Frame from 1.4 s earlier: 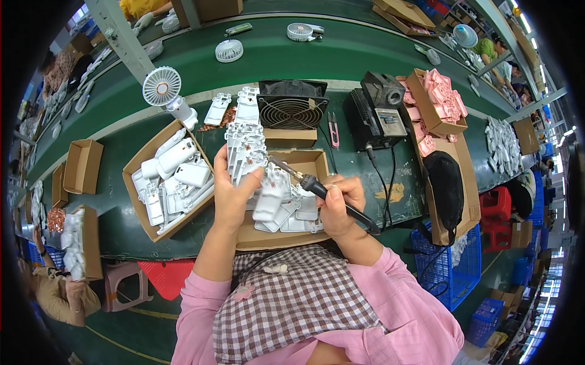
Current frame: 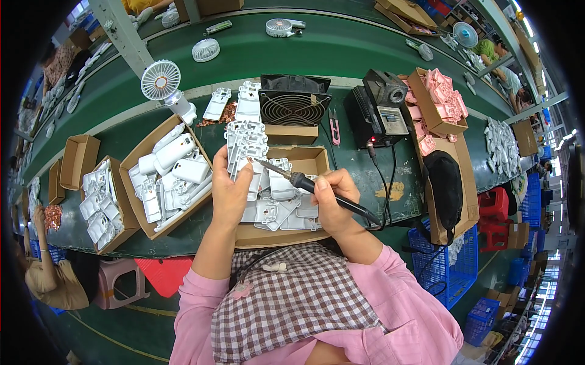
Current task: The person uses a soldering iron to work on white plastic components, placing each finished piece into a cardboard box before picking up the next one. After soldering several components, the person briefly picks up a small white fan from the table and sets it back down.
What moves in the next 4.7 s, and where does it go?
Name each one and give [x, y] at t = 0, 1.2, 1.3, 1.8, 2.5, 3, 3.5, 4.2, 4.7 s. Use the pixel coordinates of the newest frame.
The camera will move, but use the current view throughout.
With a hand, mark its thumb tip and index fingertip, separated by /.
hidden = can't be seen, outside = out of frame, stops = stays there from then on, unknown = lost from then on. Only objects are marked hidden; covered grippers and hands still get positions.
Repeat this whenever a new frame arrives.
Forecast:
left hand: [247, 164]/[237, 146] [248, 167]/[244, 146] [243, 163]/[248, 146] [249, 162]/[249, 148] [250, 163]/[243, 146] [249, 163]/[242, 147] unknown
right hand: [316, 182]/[319, 185] [333, 183]/[334, 186] [334, 183]/[334, 187] [328, 185]/[328, 187] [316, 185]/[321, 188] [312, 183]/[317, 187] [310, 183]/[315, 187] [312, 183]/[317, 186] [315, 181]/[319, 186]

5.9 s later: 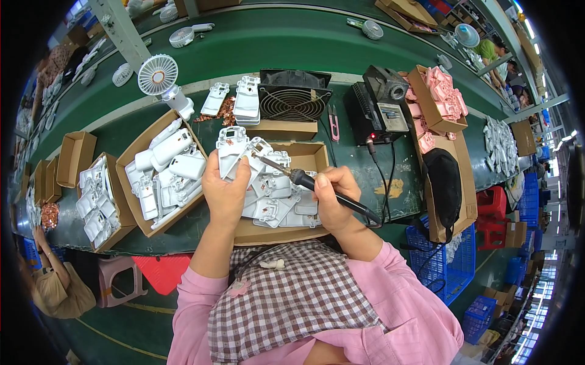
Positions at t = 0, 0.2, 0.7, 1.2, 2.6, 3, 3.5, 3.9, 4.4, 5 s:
soldering iron: [314, 184] [313, 184] [313, 185] [314, 185] [323, 183] [325, 180] [321, 183] [317, 183] [312, 182] [311, 182]
stack of white plastic shells: [239, 151] [240, 152] [239, 152] [239, 151] [238, 151] [222, 150] [242, 155] [244, 159] stops
left hand: [245, 160]/[239, 152] [245, 160]/[238, 152] [244, 160]/[237, 152] [244, 159]/[237, 153] [246, 161]/[234, 150] [225, 151]/[230, 149] [243, 153]/[249, 154] [247, 154]/[253, 156] stops
right hand: [317, 179]/[321, 183] [317, 178]/[320, 183] [316, 178]/[320, 184] [317, 179]/[321, 183] [328, 176]/[329, 182] [334, 174]/[335, 180] [327, 175]/[328, 180] [322, 175]/[324, 182] [314, 175]/[318, 181] [314, 175]/[317, 182]

